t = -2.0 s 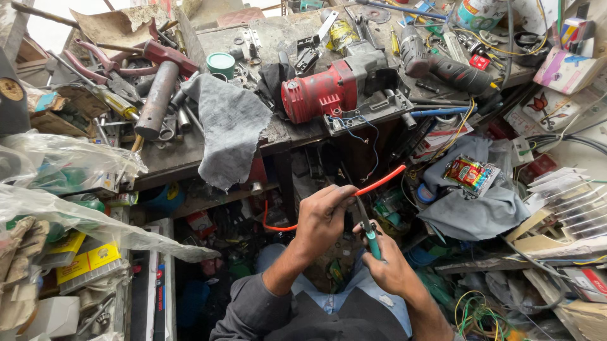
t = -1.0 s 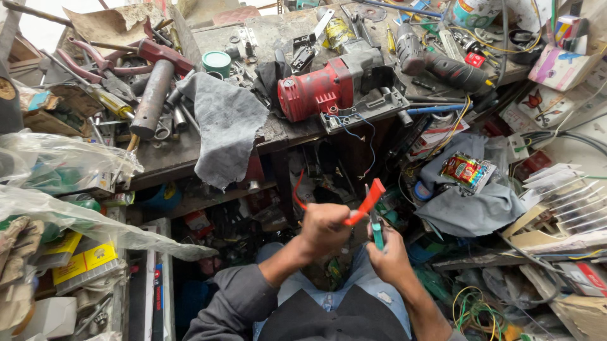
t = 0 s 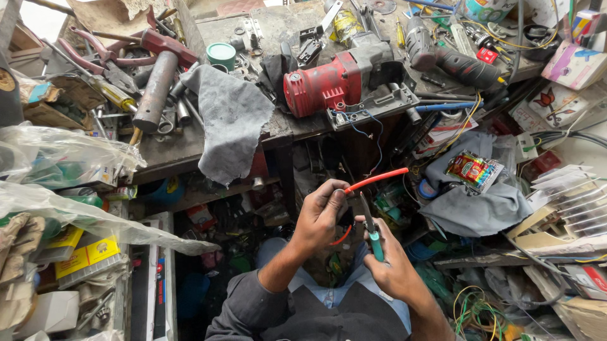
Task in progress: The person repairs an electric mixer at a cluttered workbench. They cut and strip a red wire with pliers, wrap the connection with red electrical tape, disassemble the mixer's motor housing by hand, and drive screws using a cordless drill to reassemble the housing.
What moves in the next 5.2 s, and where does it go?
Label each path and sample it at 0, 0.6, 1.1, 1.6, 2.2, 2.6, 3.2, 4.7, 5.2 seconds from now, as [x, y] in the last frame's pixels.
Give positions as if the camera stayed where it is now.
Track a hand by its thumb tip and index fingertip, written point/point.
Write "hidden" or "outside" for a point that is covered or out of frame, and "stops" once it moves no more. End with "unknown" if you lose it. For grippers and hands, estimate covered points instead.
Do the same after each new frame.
red wire: [345, 191] [355, 205] [349, 195] [346, 192] [352, 196] [356, 197] [343, 204] [349, 194] [346, 191]
left hand: [342, 193]/[351, 194] [353, 203]/[360, 210] [346, 194]/[347, 189] [343, 194]/[347, 188] [349, 199]/[352, 189] [352, 201]/[355, 192] [362, 222]/[347, 209] [346, 198]/[349, 201] [345, 193]/[348, 197]
right hand: [369, 256]/[359, 219] [403, 272]/[361, 254] [370, 260]/[366, 235] [360, 270]/[348, 232] [362, 266]/[352, 234] [366, 266]/[361, 244] [370, 258]/[370, 251] [362, 239]/[358, 225] [368, 241]/[358, 227]

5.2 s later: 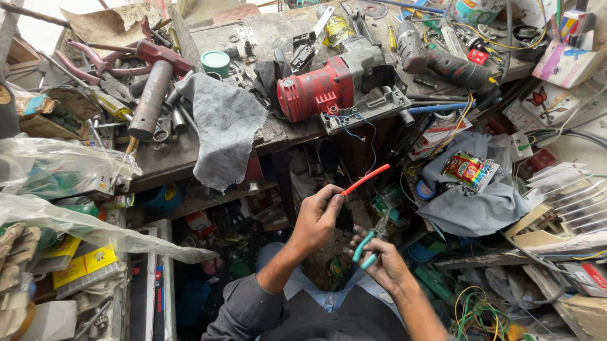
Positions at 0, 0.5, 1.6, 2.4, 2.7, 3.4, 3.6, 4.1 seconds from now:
red wire: [342, 194] [347, 201] [352, 216] [351, 222] [362, 207] [374, 183] [369, 187] [367, 192]
teal-handled cutting pliers: [376, 233] [368, 235] [367, 228] [375, 228] [385, 214] [364, 183] [369, 204] [355, 192]
grey cloth rag: [226, 128] [226, 128] [226, 128] [226, 128] [226, 128] [359, 203] [355, 211] [364, 217]
left hand: [341, 196]/[344, 199] [346, 203]/[349, 204] [368, 233]/[358, 218] [370, 244]/[348, 219] [248, 134]/[204, 112] [345, 203]/[343, 197] [350, 200]/[348, 193] [362, 216]/[359, 204]
right hand: [367, 243]/[356, 229] [364, 262]/[345, 236] [371, 257]/[353, 234] [374, 254]/[360, 225] [386, 241]/[372, 211] [367, 222]/[362, 202] [375, 228]/[368, 198] [372, 229]/[369, 208]

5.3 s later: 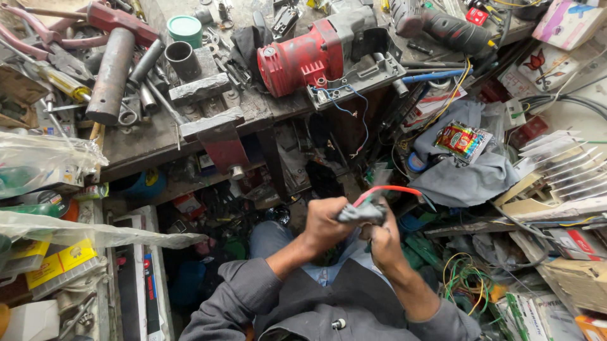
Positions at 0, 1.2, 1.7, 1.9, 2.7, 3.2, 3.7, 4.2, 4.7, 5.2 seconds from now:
red wire: [372, 191] [357, 196] [422, 185] [416, 181] [416, 189] [366, 174] [346, 163] [341, 173] [336, 180] [341, 188]
teal-handled cutting pliers: [377, 201] [425, 179] [558, 170] [565, 173] [504, 181] [407, 164] [396, 172] [392, 174] [359, 200] [355, 197]
grey cloth rag: [358, 214] [327, 228] [296, 227] [277, 216] [176, 61] [181, 83] stops
left hand: [364, 215]/[355, 213] [324, 218]/[333, 206] [285, 238]/[297, 222] [265, 230]/[276, 210] [180, 58]/[138, 29] [368, 187]/[368, 174] [337, 173]/[342, 177] [345, 181]/[348, 181] [340, 180]/[340, 178] [344, 188]/[346, 181]
right hand: [368, 223]/[362, 200] [388, 179]/[406, 176] [549, 149]/[558, 149] [567, 154]/[567, 157] [477, 170]/[496, 167] [371, 168]/[388, 160] [362, 176]/[375, 170] [378, 175]/[374, 173] [358, 229]/[340, 201] [352, 228]/[345, 217]

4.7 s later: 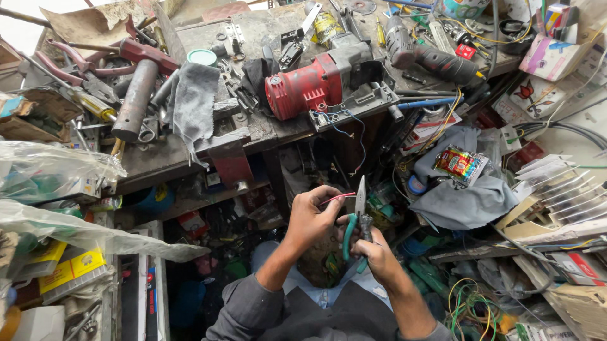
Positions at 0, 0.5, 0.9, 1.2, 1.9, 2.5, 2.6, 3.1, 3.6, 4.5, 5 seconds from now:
red wire: [336, 198] [340, 206] [339, 207] [339, 207] [337, 218] [339, 219] [336, 218] [343, 221] [342, 220] [336, 204] [342, 204]
teal-handled cutting pliers: [359, 219] [355, 215] [352, 215] [352, 216] [357, 217] [374, 216] [365, 221] [355, 224] [355, 223] [370, 217] [358, 222]
left hand: [339, 198]/[340, 196] [344, 206]/[346, 200] [342, 207]/[345, 198] [342, 207]/[346, 199] [359, 222]/[332, 222] [343, 215]/[336, 218] [338, 216]/[338, 215] [341, 223]/[342, 215] [341, 221]/[340, 215] [333, 204]/[334, 207] [336, 202]/[337, 204]
right hand: [358, 247]/[340, 220] [352, 247]/[346, 236] [351, 243]/[346, 233] [351, 245]/[343, 225] [363, 249]/[347, 226] [364, 242]/[358, 214] [358, 249]/[349, 221] [354, 250]/[342, 226] [356, 249]/[343, 231] [361, 237]/[355, 217] [353, 249]/[343, 218]

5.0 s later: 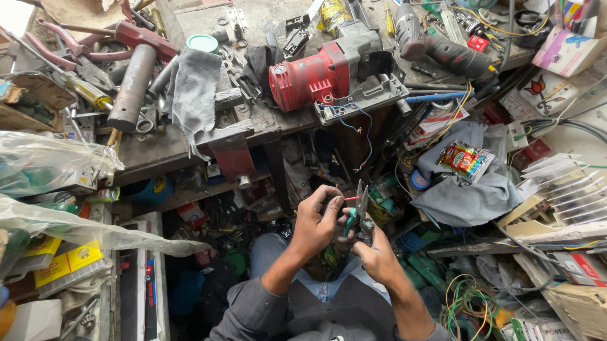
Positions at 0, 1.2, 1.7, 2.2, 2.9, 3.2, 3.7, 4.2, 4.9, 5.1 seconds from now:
red wire: [345, 200] [345, 210] [344, 216] [341, 201] [344, 210] [341, 213] [348, 221] [338, 216] [313, 179] [311, 218]
teal-handled cutting pliers: [359, 218] [358, 218] [397, 210] [363, 225] [358, 223] [362, 225] [368, 225] [414, 189] [416, 79] [413, 78]
left hand: [339, 198]/[340, 199] [363, 228]/[348, 218] [360, 216]/[331, 225] [341, 205]/[341, 203] [348, 215]/[348, 209] [358, 227]/[348, 213] [367, 229]/[361, 217] [348, 216]/[332, 221] [320, 176]/[317, 170] [327, 151]/[326, 144]
right hand: [354, 245]/[344, 213] [361, 249]/[355, 234] [383, 228]/[385, 207] [359, 251]/[347, 221] [356, 253]/[346, 233] [360, 251]/[350, 226] [368, 253]/[361, 235] [405, 204]/[405, 184] [403, 86]/[415, 66] [400, 81]/[410, 68]

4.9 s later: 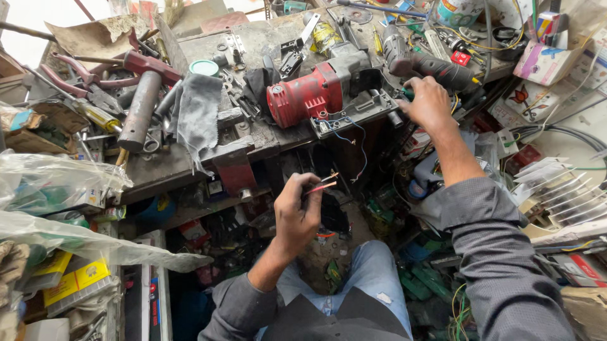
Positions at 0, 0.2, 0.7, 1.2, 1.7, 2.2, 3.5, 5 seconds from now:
red wire: [313, 190] [312, 228] [270, 148] [318, 152] [293, 150] [318, 154] [300, 152] [307, 150]
short blue motor lead wire: [338, 135] [338, 135] [338, 135] [350, 131] [360, 128] [363, 127] [360, 126] [360, 117]
left hand: [319, 187]/[316, 182] [325, 162]/[323, 156] [345, 107]/[345, 100] [350, 120]/[354, 114] [359, 125]/[360, 126] [356, 127]/[362, 121] [356, 119]/[362, 111] [358, 115]/[365, 105]
right hand: [394, 100]/[404, 81] [391, 95]/[399, 83] [416, 103]/[417, 96] [357, 140]/[362, 132] [370, 132]/[369, 123] [374, 132]/[369, 126] [363, 130]/[359, 127] [367, 119]/[370, 114]

